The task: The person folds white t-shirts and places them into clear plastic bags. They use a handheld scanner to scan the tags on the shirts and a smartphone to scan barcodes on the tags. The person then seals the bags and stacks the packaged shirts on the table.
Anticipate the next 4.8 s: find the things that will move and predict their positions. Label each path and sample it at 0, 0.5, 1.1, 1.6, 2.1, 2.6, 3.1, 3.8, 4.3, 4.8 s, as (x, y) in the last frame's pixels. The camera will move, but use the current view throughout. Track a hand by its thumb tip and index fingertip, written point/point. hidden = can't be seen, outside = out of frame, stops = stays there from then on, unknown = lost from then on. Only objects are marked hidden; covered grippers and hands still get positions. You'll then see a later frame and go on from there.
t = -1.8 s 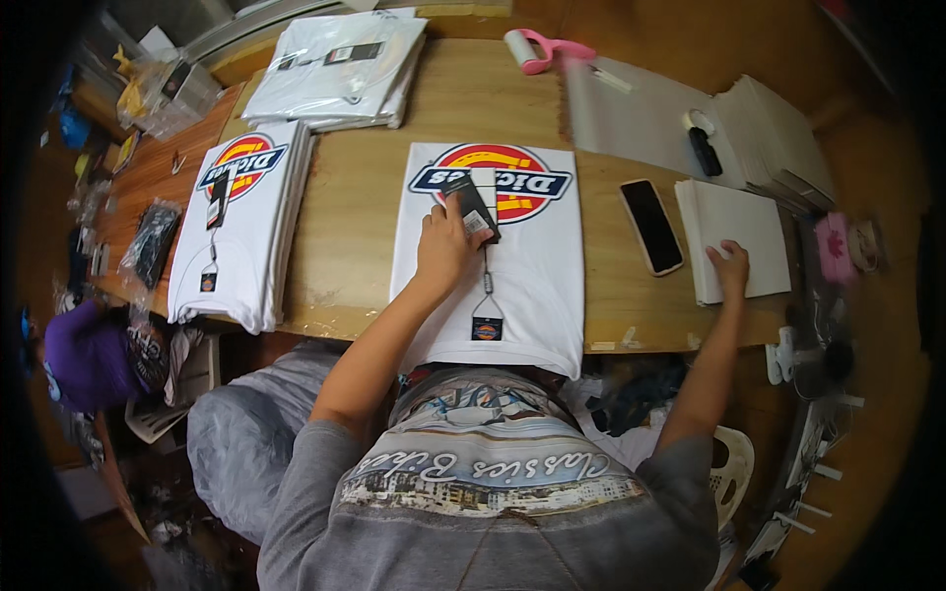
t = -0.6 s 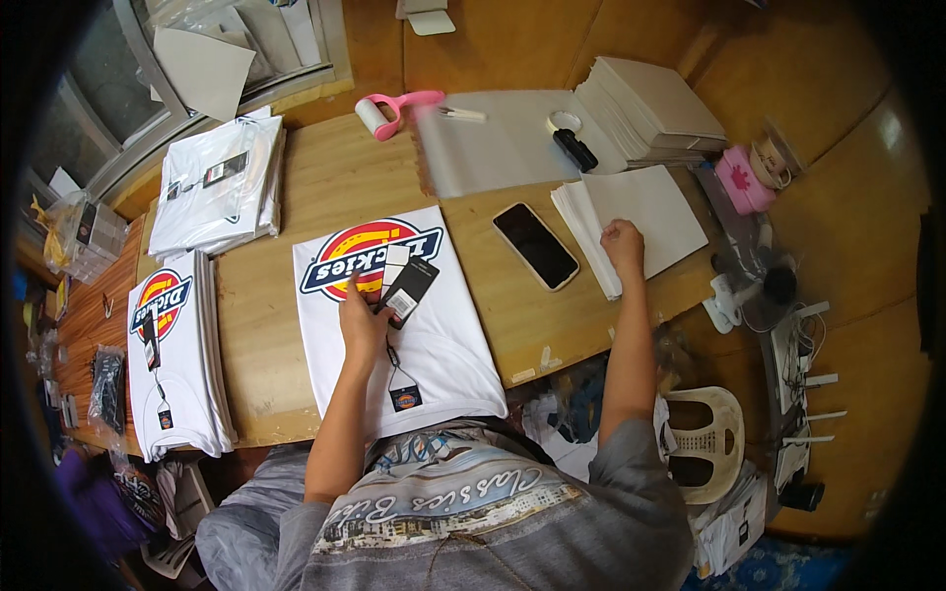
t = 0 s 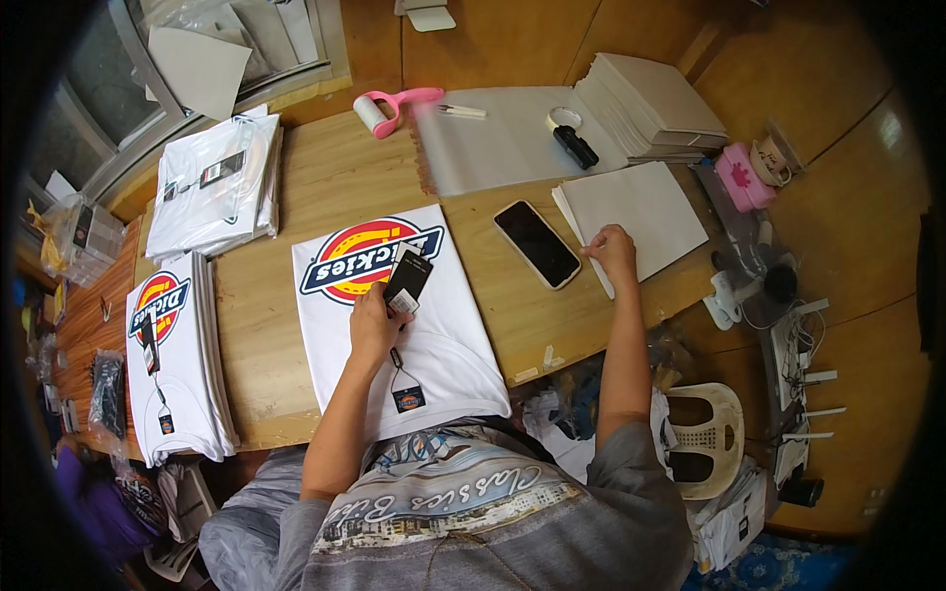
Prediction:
folded white Dickies t-shirt: (399, 322) (399, 322) (399, 322) (399, 322) (399, 322) (399, 322) (399, 322) (363, 343) (394, 340) (389, 315)
black hang tags on a cord: (406, 281) (406, 279) (438, 285) (419, 303) (368, 277) stops
translucent tissue paper sheet: (636, 225) (635, 224) (639, 222) (454, 156) (358, 236) (366, 239) (373, 231) (362, 226) (364, 230) (364, 245)
black smartphone in a light case: (537, 244) (537, 244) (537, 244) (537, 244) (537, 244) (537, 244) (497, 225) (380, 309) stops
left hand: (407, 319)/(387, 292) (407, 317)/(388, 291) (419, 317)/(410, 291) (416, 326)/(405, 296) (364, 295)/(356, 284) (347, 308)/(342, 278) (341, 308)/(334, 277) (329, 231)/(329, 219) (321, 253)/(314, 246) (301, 320)/(317, 303)
right hand: (585, 251)/(599, 249) (588, 252)/(601, 247) (588, 246)/(592, 246) (414, 257)/(404, 240) (399, 312)/(394, 297) (471, 281)/(474, 260) (488, 256)/(508, 206) (334, 242)/(334, 235) (387, 235)/(390, 220) (445, 260)/(427, 255)

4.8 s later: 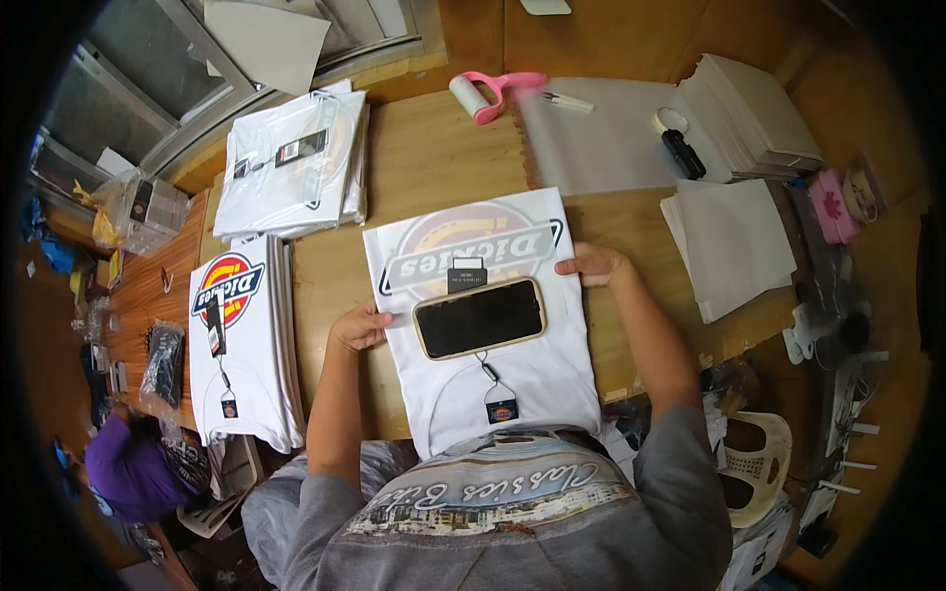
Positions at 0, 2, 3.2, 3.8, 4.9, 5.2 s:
clear plastic bag: hidden (633, 81) (236, 221) (250, 278) (450, 161) (448, 158)
clear plastic bag: hidden hidden (710, 111) (641, 136) stops
left hand: (390, 315)/(406, 297) (427, 333)/(423, 308) (157, 217)/(135, 218) (152, 274)/(108, 146) (380, 219)/(376, 216) (379, 225)/(379, 226)
right hand: (553, 269)/(530, 258) (659, 96)/(656, 97) (779, 119)/(779, 115) (384, 188)/(325, 141) (543, 179)/(544, 176) (543, 186)/(549, 181)

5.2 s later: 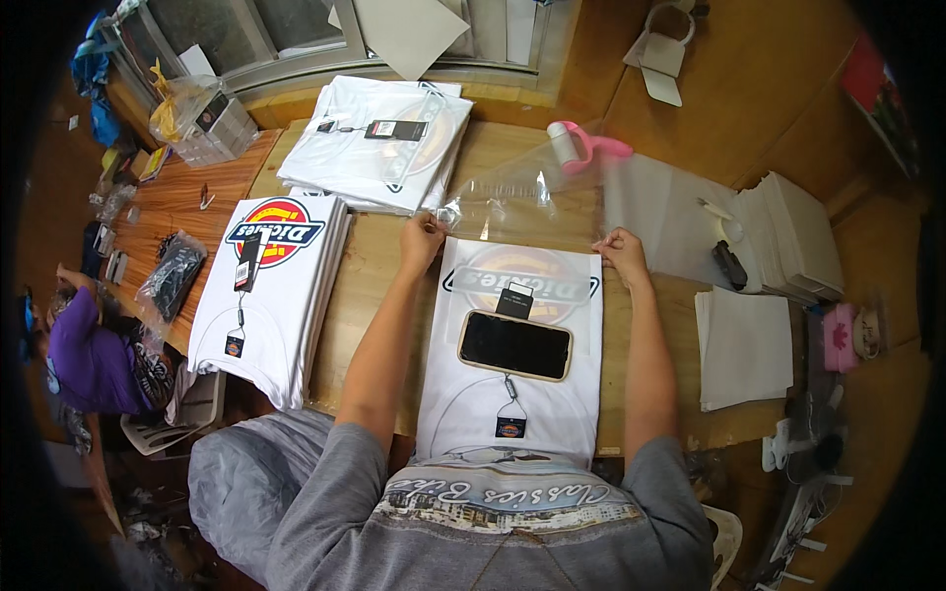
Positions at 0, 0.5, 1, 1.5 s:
black smartphone in a light case: (514, 344) (514, 344) (631, 332) (667, 343)
clear plastic bag: (525, 192) (526, 238) stops
left hand: (441, 230)/(440, 230) (431, 305)/(431, 299) (437, 298)/(431, 295) (430, 288)/(430, 294)
right hand: (598, 246)/(605, 243) (566, 340)/(573, 308) (619, 362)/(644, 331) (597, 303)/(597, 299)

